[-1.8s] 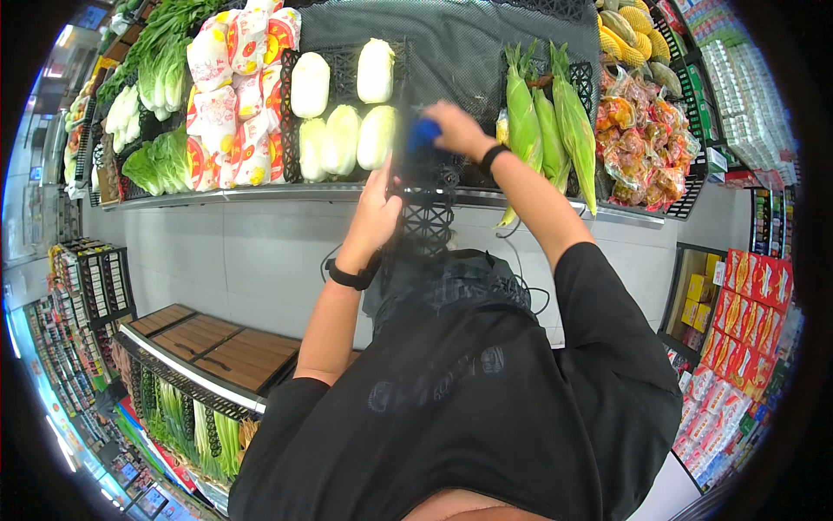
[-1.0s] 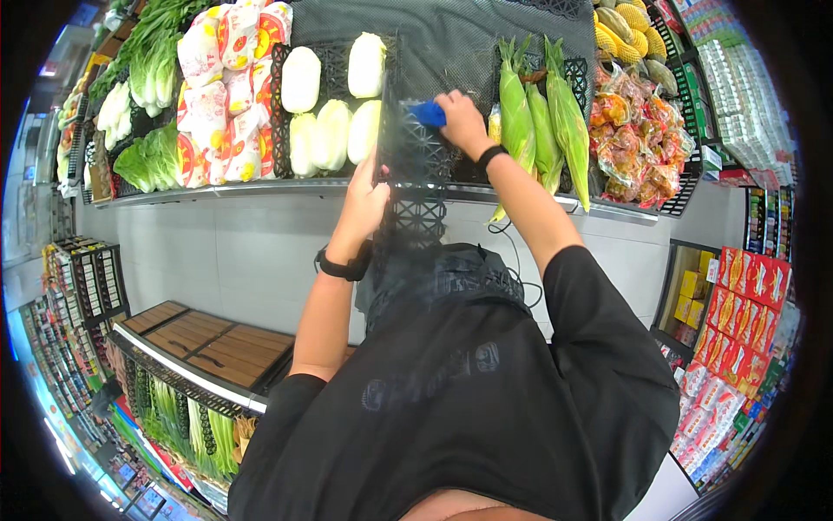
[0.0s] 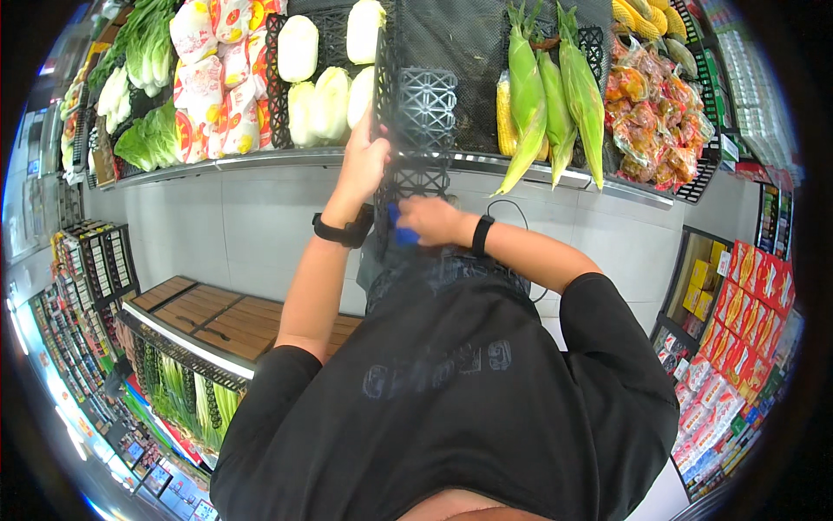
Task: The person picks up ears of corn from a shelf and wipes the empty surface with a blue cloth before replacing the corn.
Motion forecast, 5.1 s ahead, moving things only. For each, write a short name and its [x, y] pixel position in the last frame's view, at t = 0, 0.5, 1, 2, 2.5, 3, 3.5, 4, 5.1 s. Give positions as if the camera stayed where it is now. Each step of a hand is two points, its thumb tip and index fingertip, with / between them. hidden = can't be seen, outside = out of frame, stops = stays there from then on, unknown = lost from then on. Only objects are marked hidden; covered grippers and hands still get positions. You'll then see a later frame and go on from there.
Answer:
black plastic lattice tray: [411, 133] [412, 135] [412, 146] [410, 145] [406, 142] [396, 135] [451, 143] [469, 102] [409, 110]
blue cloth: [404, 225] [407, 218] [406, 225] [439, 120] [436, 207] [514, 194] [509, 209] [478, 193] [430, 84]
left hand: [386, 142]/[376, 96] [390, 127]/[388, 93] [391, 125]/[391, 98] [383, 134]/[387, 115] [373, 129]/[374, 101] [322, 128]/[337, 100] [401, 129]/[403, 115] [448, 218]/[447, 157] [409, 195]/[410, 169]
right hand: [421, 238]/[409, 226] [423, 240]/[404, 226] [429, 250]/[410, 236] [458, 134]/[449, 119] [452, 210]/[435, 188] [538, 153]/[494, 142] [531, 166]/[478, 145] [483, 147]/[468, 126] [438, 99]/[433, 70]

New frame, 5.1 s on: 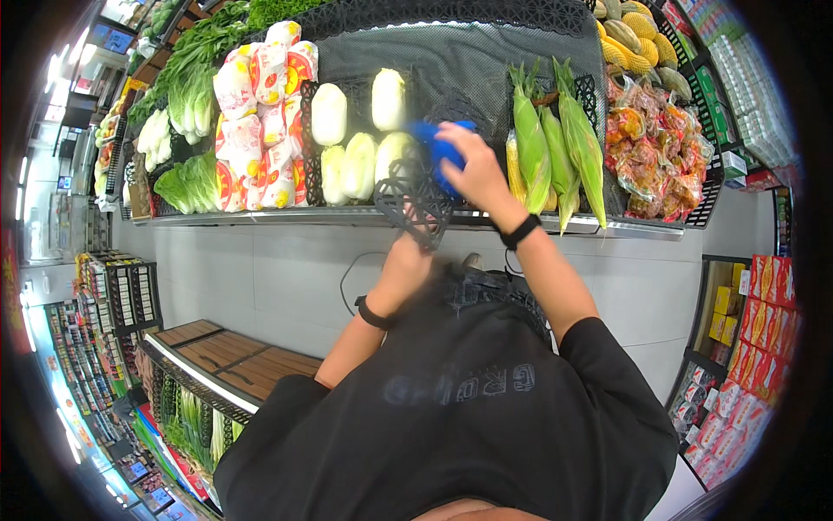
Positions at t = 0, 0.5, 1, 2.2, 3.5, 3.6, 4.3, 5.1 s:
black plastic lattice tray: [427, 172] [426, 167] [424, 167] [412, 174] [415, 191] [416, 190] [408, 183] [393, 211]
blue cloth: [442, 147] [429, 143] [450, 132] [475, 121] [446, 136] [407, 180] [485, 125] [384, 177]
left hand: [430, 248]/[430, 225] [426, 239]/[425, 222] [421, 239]/[420, 223] [394, 248]/[373, 219] [402, 266]/[396, 249] [396, 268]/[387, 248] [386, 263]/[364, 235] [338, 232]/[361, 219]
right hand: [450, 161]/[444, 135] [434, 148]/[431, 122] [453, 141]/[454, 119] [481, 133]/[484, 113] [467, 157]/[456, 136] [440, 183]/[419, 170] [494, 133]/[493, 113] [393, 195]/[388, 173]

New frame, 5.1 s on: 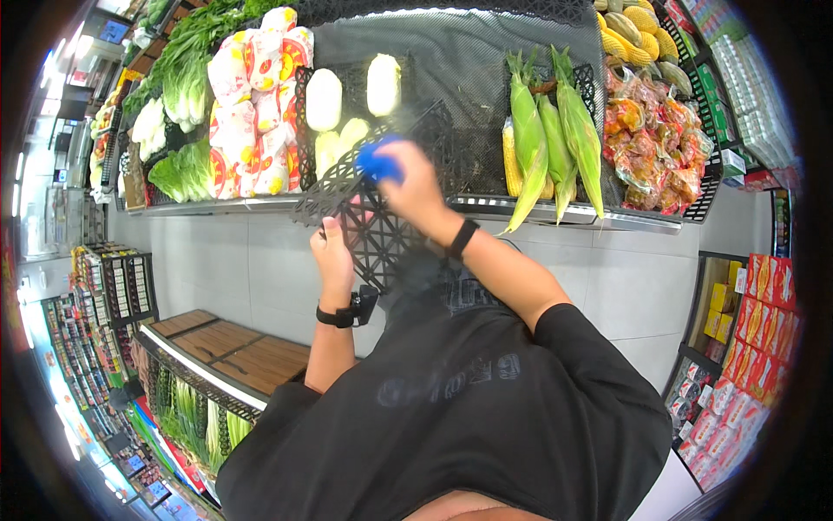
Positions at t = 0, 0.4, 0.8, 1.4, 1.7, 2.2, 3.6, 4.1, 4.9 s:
black plastic lattice tray: [388, 195] [385, 197] [391, 194] [391, 192] [402, 186] [388, 177] [381, 189] [380, 201] [371, 208]
blue cloth: [380, 160] [416, 149] [361, 196] [421, 156] [372, 217] [408, 192] [420, 195] [403, 219] [437, 157]
left hand: [331, 216]/[355, 203] [302, 232]/[357, 198] [289, 229]/[356, 191] [328, 206]/[362, 176] [316, 204]/[351, 170] [289, 205]/[324, 160] [322, 224]/[319, 191] [321, 239]/[323, 215] [339, 270]/[330, 246]
right hand: [388, 179]/[384, 157] [413, 164]/[411, 141] [383, 200]/[373, 177] [419, 170]/[421, 144] [400, 228]/[388, 209] [420, 204]/[417, 178] [440, 208]/[434, 193] [426, 232]/[414, 217] [437, 174]/[441, 155]

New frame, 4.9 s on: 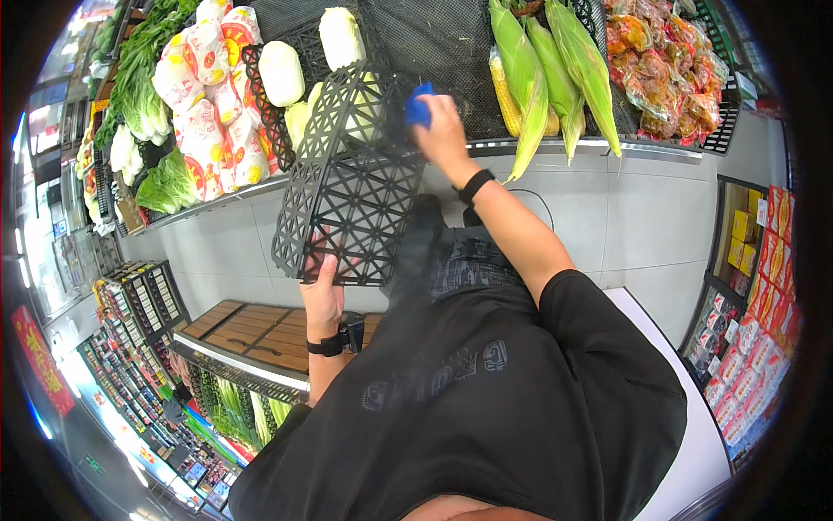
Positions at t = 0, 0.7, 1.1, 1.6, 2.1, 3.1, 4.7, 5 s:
black plastic lattice tray: [354, 180] [361, 182] [355, 186] [350, 182] [347, 172] [426, 50] stops
blue cloth: [418, 107] [314, 205] [338, 116] [341, 94] [417, 57] [536, 181] [503, 139] [529, 145]
left hand: [333, 255]/[320, 230] [343, 258]/[327, 233] [347, 257]/[334, 233] [347, 259]/[330, 232] [359, 255]/[353, 231] [479, 134]/[488, 102] [458, 97]/[453, 75] [504, 87]/[473, 58]
right hand: [422, 126]/[421, 104] [338, 197]/[320, 188] [355, 141]/[340, 124] [351, 118]/[338, 104] [418, 61]/[409, 48] [535, 144]/[530, 98] [483, 107]/[505, 99] [510, 113]/[521, 111]

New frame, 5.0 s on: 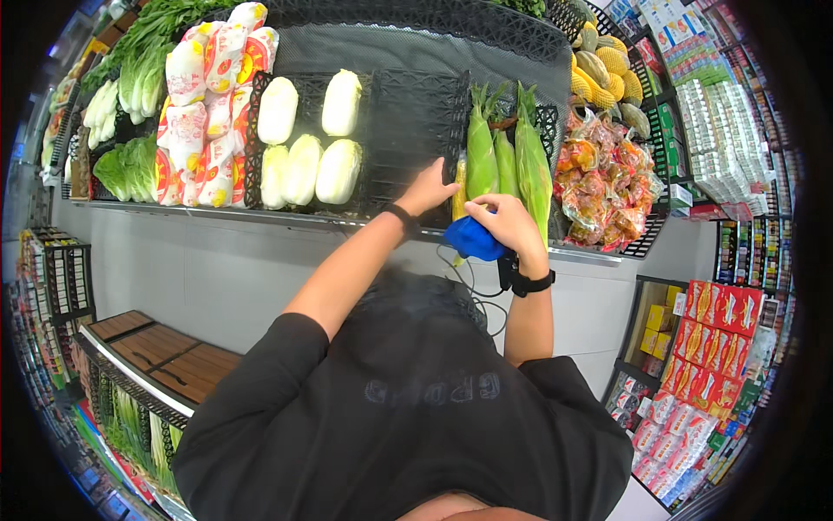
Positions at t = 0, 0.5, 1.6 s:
blue cloth: [474, 238] [503, 251] [503, 233]
left hand: [460, 185]/[441, 153] [460, 182]/[452, 184] [414, 215]/[413, 203]
right hand: [466, 210]/[473, 209] [514, 223]/[510, 219] [524, 211]/[519, 204]

